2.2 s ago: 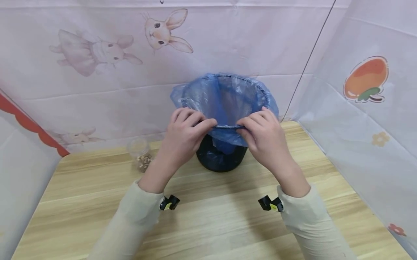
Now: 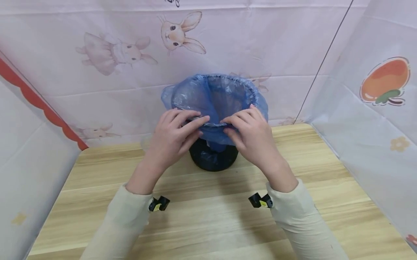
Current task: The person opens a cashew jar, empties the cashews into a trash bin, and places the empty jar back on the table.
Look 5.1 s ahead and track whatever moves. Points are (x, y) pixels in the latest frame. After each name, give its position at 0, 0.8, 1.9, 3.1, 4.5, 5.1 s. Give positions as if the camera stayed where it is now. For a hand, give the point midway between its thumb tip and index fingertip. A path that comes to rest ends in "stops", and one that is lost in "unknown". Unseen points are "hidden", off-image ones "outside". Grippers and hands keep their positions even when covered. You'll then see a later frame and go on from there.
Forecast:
clear cashew jar: (157, 152) (157, 152) (158, 153) (161, 155) (192, 186) (193, 190)
clear jar lid: (153, 143) (153, 143) (153, 143) (153, 144) (162, 185) (167, 183)
left hand: (203, 126) (147, 118) (154, 132) (162, 139) (183, 176) (188, 176)
right hand: (220, 126) (206, 152) (157, 149) (151, 154) (181, 185) (180, 192)

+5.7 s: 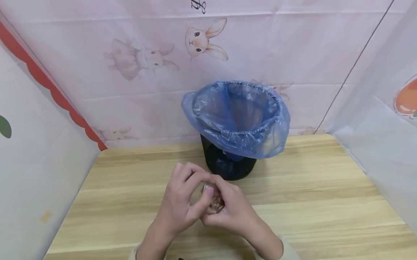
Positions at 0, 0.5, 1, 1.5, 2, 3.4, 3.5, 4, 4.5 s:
clear jar lid: (200, 191) (197, 191) (198, 187) (195, 199) (195, 192) (196, 199) (195, 198) (196, 190) (196, 198)
left hand: (210, 183) (206, 182) (210, 180) (207, 193) (204, 184) (210, 196) (209, 194) (206, 187) (209, 197)
right hand: (199, 198) (197, 194) (200, 191) (195, 207) (194, 200) (195, 210) (195, 210) (194, 201) (203, 204)

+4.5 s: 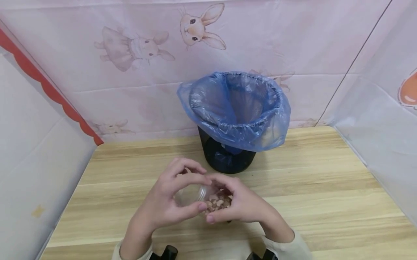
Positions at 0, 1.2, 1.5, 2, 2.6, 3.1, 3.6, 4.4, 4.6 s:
clear cashew jar: (214, 199) (209, 196) (208, 193) (209, 193) (209, 194) (208, 193) (208, 200) (207, 195) (206, 194)
clear jar lid: (192, 194) (188, 184) (188, 181) (187, 186) (187, 185) (187, 182) (184, 192) (184, 185) (184, 183)
left hand: (206, 193) (198, 178) (199, 175) (200, 180) (199, 179) (200, 177) (199, 190) (197, 180) (196, 178)
right hand: (201, 199) (192, 194) (193, 192) (195, 194) (193, 194) (193, 191) (194, 200) (192, 196) (192, 194)

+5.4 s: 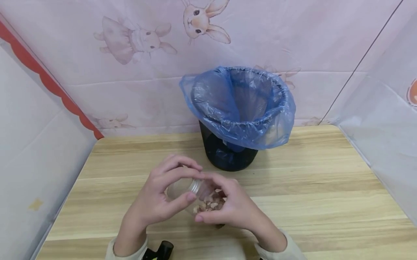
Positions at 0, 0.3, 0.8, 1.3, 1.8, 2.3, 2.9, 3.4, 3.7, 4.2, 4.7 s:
clear cashew jar: (206, 198) (206, 200) (206, 195) (207, 196) (206, 205) (206, 194) (207, 201) (206, 202) (208, 196) (209, 192) (209, 206)
clear jar lid: (182, 188) (182, 190) (184, 183) (183, 187) (181, 197) (185, 183) (182, 191) (182, 192) (185, 186) (186, 183) (185, 197)
left hand: (198, 186) (197, 187) (197, 178) (196, 181) (193, 191) (194, 176) (197, 188) (196, 188) (197, 181) (201, 180) (201, 194)
right hand: (192, 197) (192, 200) (191, 195) (193, 196) (191, 206) (193, 195) (193, 199) (192, 202) (192, 195) (194, 193) (196, 206)

